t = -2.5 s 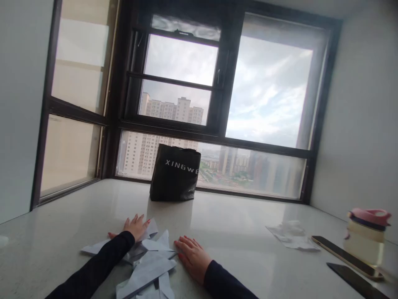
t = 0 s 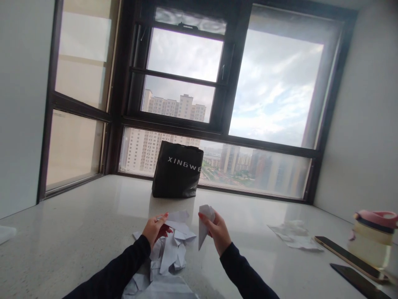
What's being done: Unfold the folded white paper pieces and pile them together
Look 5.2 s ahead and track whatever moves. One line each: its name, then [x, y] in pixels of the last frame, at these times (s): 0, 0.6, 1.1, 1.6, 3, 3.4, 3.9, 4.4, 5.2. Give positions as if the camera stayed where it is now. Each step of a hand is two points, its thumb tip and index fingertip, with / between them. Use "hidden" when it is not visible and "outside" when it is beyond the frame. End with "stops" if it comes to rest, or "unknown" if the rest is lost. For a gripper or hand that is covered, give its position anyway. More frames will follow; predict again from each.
triangular folded white paper: [205, 223] [182, 235] [181, 236] [185, 239] [188, 236] [187, 235] [189, 231] stops
left hand: [170, 215]/[171, 219] [175, 216]/[183, 227] [178, 228]/[181, 230] [180, 232]/[177, 235] [180, 230]/[177, 230] [179, 230]/[176, 228] [179, 231]/[176, 228] [178, 227]/[179, 232] [178, 228]/[180, 232]
right hand: [199, 217]/[200, 218] [188, 235]/[186, 235] [185, 243]/[180, 242] [189, 245]/[189, 221] [200, 231]/[193, 222] [198, 231]/[191, 223] [193, 229]/[192, 227] stops

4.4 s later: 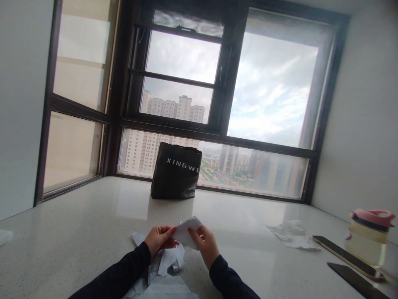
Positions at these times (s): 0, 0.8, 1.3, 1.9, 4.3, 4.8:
triangular folded white paper: [187, 232] [187, 232] [184, 224] [179, 217] stops
long folded white paper: [168, 289] [168, 289] [168, 289] [166, 291] [200, 239] [192, 263]
left hand: [177, 228]/[178, 233] [177, 229]/[179, 233] [176, 226]/[176, 232] [171, 222]/[171, 226] stops
right hand: [190, 229]/[189, 231] [191, 230]/[188, 228] [194, 227]/[197, 222] outside/[151, 288] [203, 220]/[202, 220] [189, 239]/[186, 233]

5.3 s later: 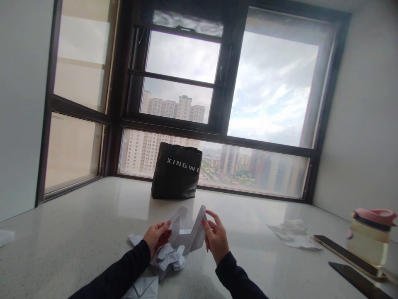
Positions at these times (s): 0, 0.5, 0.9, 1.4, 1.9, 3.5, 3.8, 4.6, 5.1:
triangular folded white paper: [178, 217] [175, 215] [164, 206] [163, 204] [160, 199] [182, 222] [182, 222] [181, 224] [182, 226]
long folded white paper: [195, 231] [186, 233] [195, 270] [200, 277] stops
small folded white paper triangle: [186, 234] [186, 234] [186, 234] [184, 233] [189, 223] [185, 227] [184, 227] [183, 229] [184, 230]
right hand: [203, 220]/[204, 213] [195, 228]/[202, 213] [192, 240]/[185, 240] [192, 246]/[187, 232] [197, 227]/[194, 228] [196, 237]/[191, 223] [199, 241]/[191, 223] [200, 250]/[188, 224] [199, 252]/[187, 224]

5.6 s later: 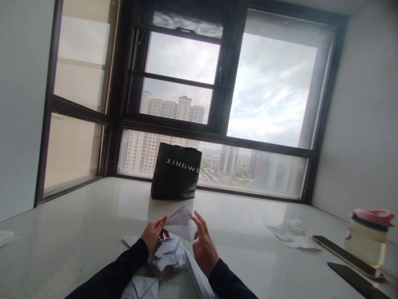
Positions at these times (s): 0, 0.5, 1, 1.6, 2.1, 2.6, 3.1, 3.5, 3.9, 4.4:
triangular folded white paper: [180, 223] [181, 224] [185, 230] [185, 234] [186, 237] stops
small folded white paper triangle: [182, 228] [182, 228] [185, 234] [186, 237] stops
left hand: [168, 217]/[170, 229] [171, 220]/[173, 232] [172, 221]/[177, 233] [174, 224]/[175, 239] [175, 227]/[176, 240] [175, 227]/[177, 241] [175, 226]/[176, 239] [176, 229]/[178, 239] [178, 237]/[175, 249] [179, 237]/[177, 252]
right hand: [200, 249]/[191, 218] [189, 233]/[194, 220] [191, 231]/[195, 219] [195, 229]/[197, 224] [195, 226]/[196, 233] [196, 226]/[198, 233] [195, 227]/[196, 224] [192, 232]/[188, 233] [190, 232]/[190, 237] [189, 234]/[190, 235]

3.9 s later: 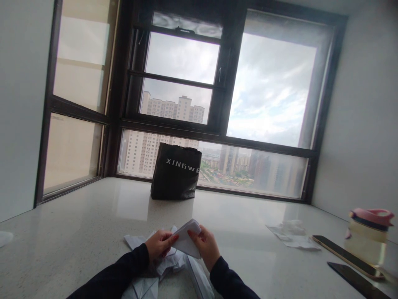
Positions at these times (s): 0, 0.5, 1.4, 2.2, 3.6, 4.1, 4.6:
triangular folded white paper: [187, 237] [187, 237] [187, 236] [186, 235] [187, 236] [193, 230] [204, 229]
small folded white paper triangle: [187, 238] [187, 239] [187, 238] [187, 237] [187, 238] [193, 231] [203, 230]
left hand: [178, 237]/[175, 249] [178, 237]/[177, 252] [180, 238]/[176, 247] [179, 239]/[175, 246] [179, 238]/[176, 247] [177, 233]/[177, 230] [177, 233]/[177, 230]
right hand: [190, 232]/[190, 237] [189, 234]/[189, 235] [189, 235]/[189, 233] [188, 234]/[185, 235] [188, 234]/[184, 235] [196, 227]/[193, 228] [207, 229]/[211, 231]

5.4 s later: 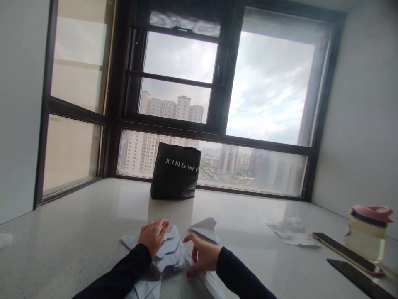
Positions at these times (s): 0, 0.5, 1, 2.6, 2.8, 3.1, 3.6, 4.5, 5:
long folded white paper: [204, 277] [200, 264] [174, 255] [183, 234] [184, 233] [185, 233] [178, 239] [181, 232] [182, 230]
small folded white paper piece: [168, 233] [168, 233] [168, 233] [168, 233] [168, 233] [168, 233] [168, 233] [160, 233] [157, 225]
left hand: [166, 227]/[168, 228] [168, 238]/[174, 225] [172, 241]/[169, 239] [178, 237]/[178, 236] [178, 237]/[179, 230] [176, 229]/[175, 232] [174, 233]/[174, 234] [161, 229]/[157, 231] [160, 219]/[158, 221]
right hand: [190, 283]/[184, 245] [188, 236]/[185, 230] [183, 245]/[184, 230] [191, 229]/[190, 235] [189, 230]/[188, 235] [191, 228]/[189, 230] [185, 237]/[184, 236] [188, 239]/[187, 242] [188, 240]/[186, 237]

